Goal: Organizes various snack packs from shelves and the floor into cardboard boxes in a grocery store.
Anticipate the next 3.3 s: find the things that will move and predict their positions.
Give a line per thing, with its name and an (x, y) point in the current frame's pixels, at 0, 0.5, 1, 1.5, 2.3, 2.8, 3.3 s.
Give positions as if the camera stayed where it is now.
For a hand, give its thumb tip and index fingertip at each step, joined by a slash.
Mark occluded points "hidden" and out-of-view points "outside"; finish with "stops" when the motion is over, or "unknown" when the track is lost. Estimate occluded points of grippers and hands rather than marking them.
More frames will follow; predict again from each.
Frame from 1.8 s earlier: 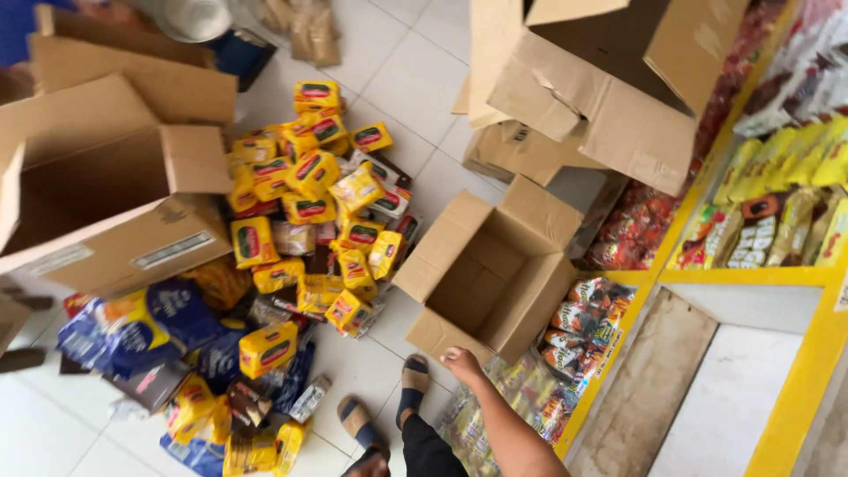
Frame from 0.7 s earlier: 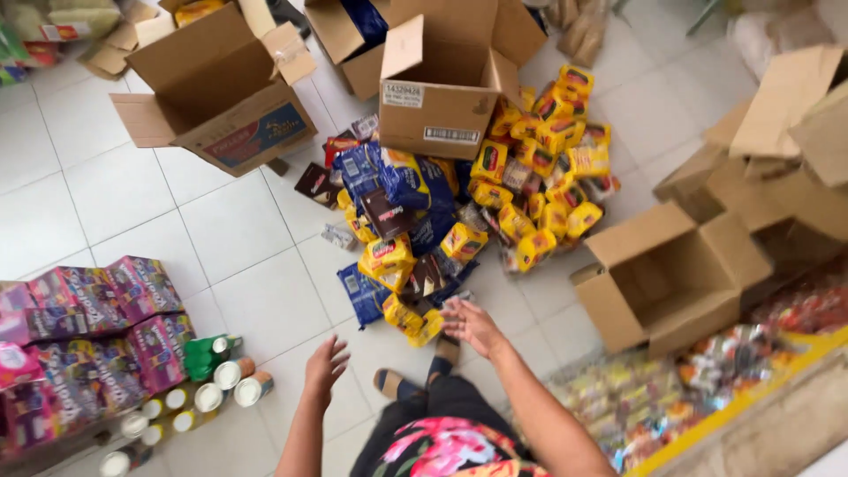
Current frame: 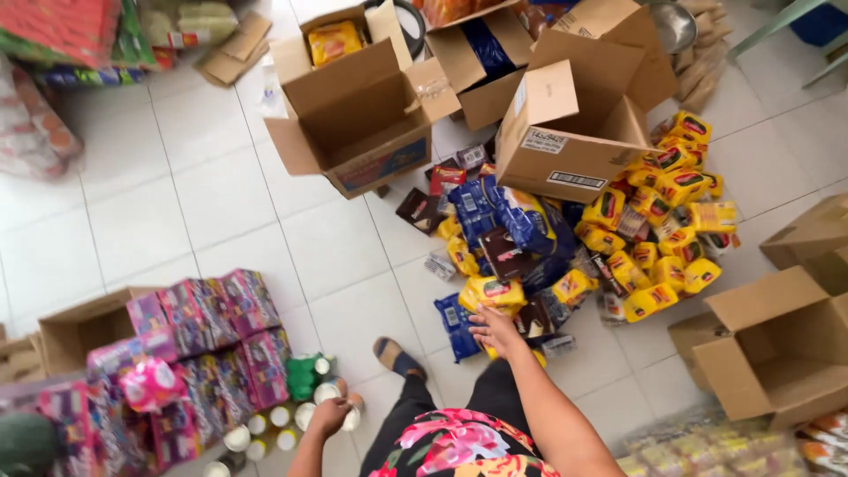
Payless printed cardboard box: (360, 122) (360, 122) (366, 159) (380, 154) hidden hidden hidden
small dark wooden stool: (380, 191) hidden hidden hidden (393, 162) (398, 165) (347, 183)
left hand: (353, 400)/(347, 401) (329, 273)/(330, 275) (282, 253)/(280, 258) (268, 212)/(266, 216) (373, 186)/(359, 175) (385, 173)/(379, 171) (346, 178)/(336, 169)
right hand: (479, 308)/(474, 309) (391, 200)/(394, 207) (350, 170)/(359, 182) (375, 157)/(379, 161) unknown

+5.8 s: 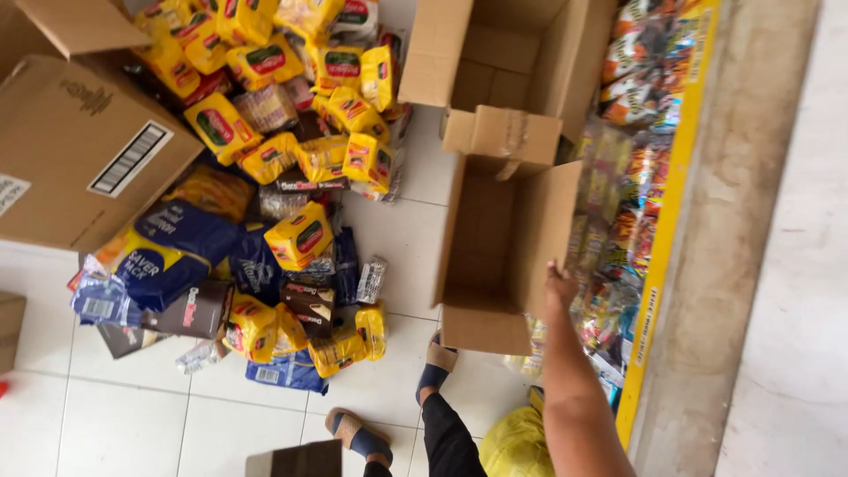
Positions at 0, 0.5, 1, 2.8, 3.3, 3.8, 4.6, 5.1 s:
Payless printed cardboard box: (501, 238) (476, 229) stops
small dark wooden stool: hidden (359, 445) (387, 434) hidden hidden hidden hidden hidden
yellow Rebisco cracker pack: (252, 327) (252, 327) (252, 327) (252, 327) (252, 327) (252, 327) (252, 327) (227, 345)
right hand: (552, 257)/(562, 259) (423, 391)/(426, 392) (406, 462)/(417, 432) unknown

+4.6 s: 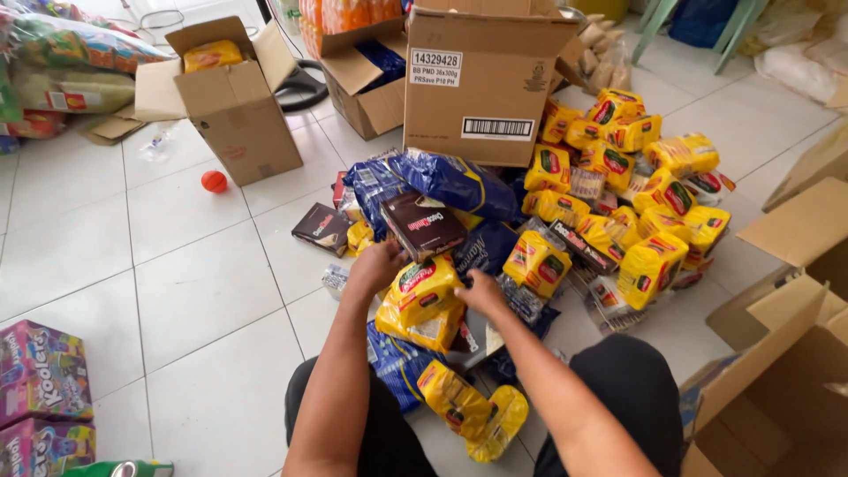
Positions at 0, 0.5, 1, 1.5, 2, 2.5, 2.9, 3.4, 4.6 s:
yellow Rebisco cracker pack: (424, 289) (420, 289) (499, 307) (506, 246) (582, 263) (824, 409) outside (797, 464) (722, 430)
left hand: (406, 256)/(400, 256) (412, 264)/(411, 263) (473, 317)/(481, 264) (490, 249)/(488, 237) (556, 260)/(565, 247) (773, 395)/(764, 366) (704, 444)/(683, 388) (657, 470)/(649, 467) (641, 465)/(628, 454)
right hand: (455, 285)/(469, 271) (450, 287)/(453, 284) (490, 269)/(478, 262) (570, 233)/(549, 226) (628, 277)/(627, 247) outside outside outside (715, 453)/(719, 451)

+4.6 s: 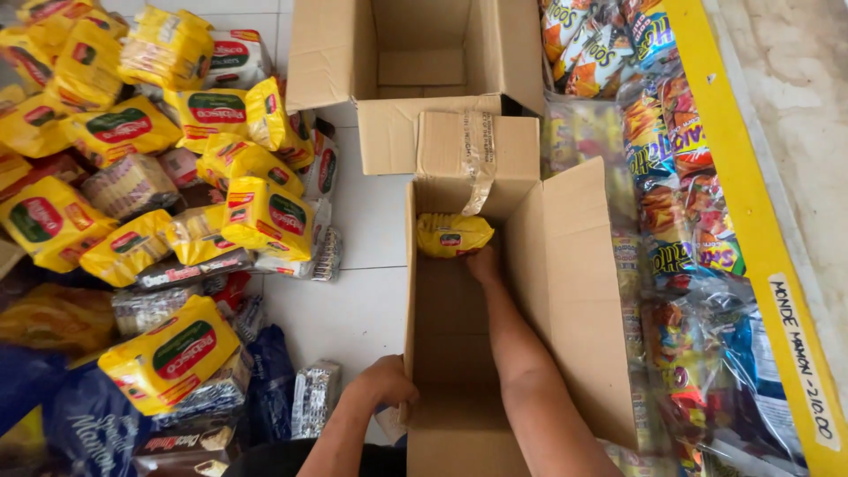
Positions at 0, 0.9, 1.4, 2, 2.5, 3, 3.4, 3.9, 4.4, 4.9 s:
yellow Rebisco cracker pack: outside outside outside outside outside outside outside outside (439, 274) (442, 264)
left hand: (414, 398)/(403, 394) outside outside outside outside outside outside outside (384, 351)/(363, 295) (361, 371)/(357, 337)
right hand: (466, 251)/(467, 245) (159, 447)/(169, 428) outside outside outside outside outside outside/(24, 386) (468, 288)/(459, 234) (449, 274)/(461, 244)

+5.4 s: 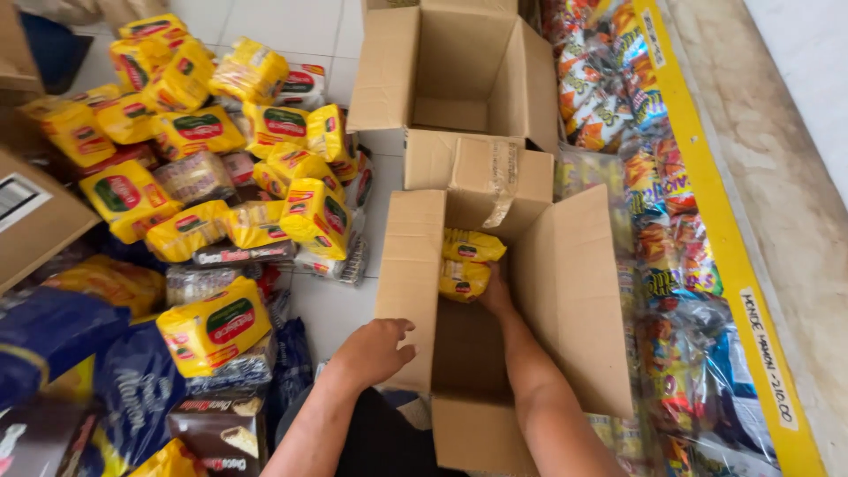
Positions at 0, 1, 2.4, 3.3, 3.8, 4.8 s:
yellow Rebisco cracker pack: (464, 280) hidden (464, 303) stops
yellow Rebisco cracker pack: (215, 326) (214, 349) (7, 447) (1, 454) (257, 366) (464, 319)
left hand: (413, 350)/(408, 328) (103, 475)/outside outside/(12, 455) outside (215, 416)/(226, 368) (428, 319)/(419, 307)
right hand: (467, 288)/(486, 259) (206, 332)/(151, 335) (80, 385)/(103, 362) (100, 402)/(95, 372) (342, 354)/(315, 303) (477, 323)/(486, 301)

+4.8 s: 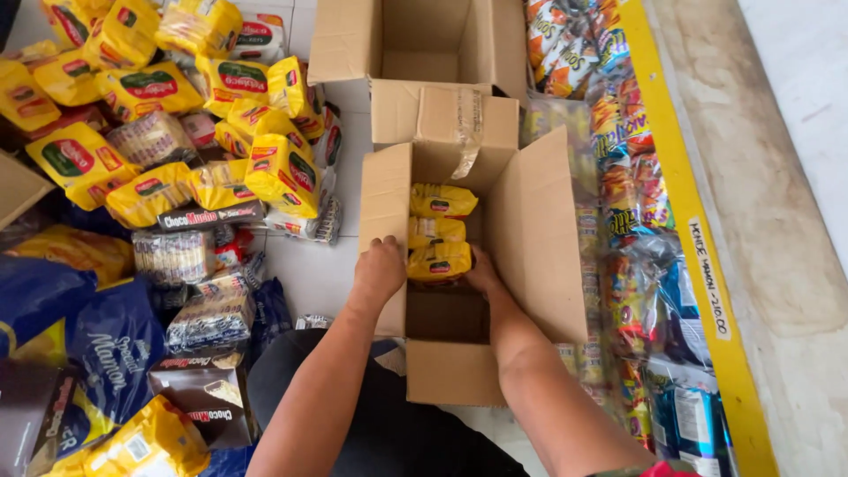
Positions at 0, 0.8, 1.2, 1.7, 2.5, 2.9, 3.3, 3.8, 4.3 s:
yellow Rebisco cracker pack: (439, 261) (440, 266) (419, 304) (419, 304) (419, 304) (419, 304) (419, 304) (419, 304) hidden
yellow Rebisco cracker pack: (282, 175) (282, 175) (282, 175) (279, 190) outside (0, 346) (17, 330) (229, 274) (446, 285)
left hand: (400, 255)/(390, 245) (404, 262)/(390, 245) (254, 287)/(244, 296) (170, 378)/(162, 382) outside outside outside (150, 323)/(181, 309) (399, 289)/(393, 284)
right hand: (452, 264)/(460, 244) (458, 262)/(451, 254) (305, 194)/(305, 186) (273, 202)/(256, 188) outside (0, 363)/(10, 325) (15, 337)/(28, 312) (276, 294)/(251, 241) (473, 297)/(463, 261)

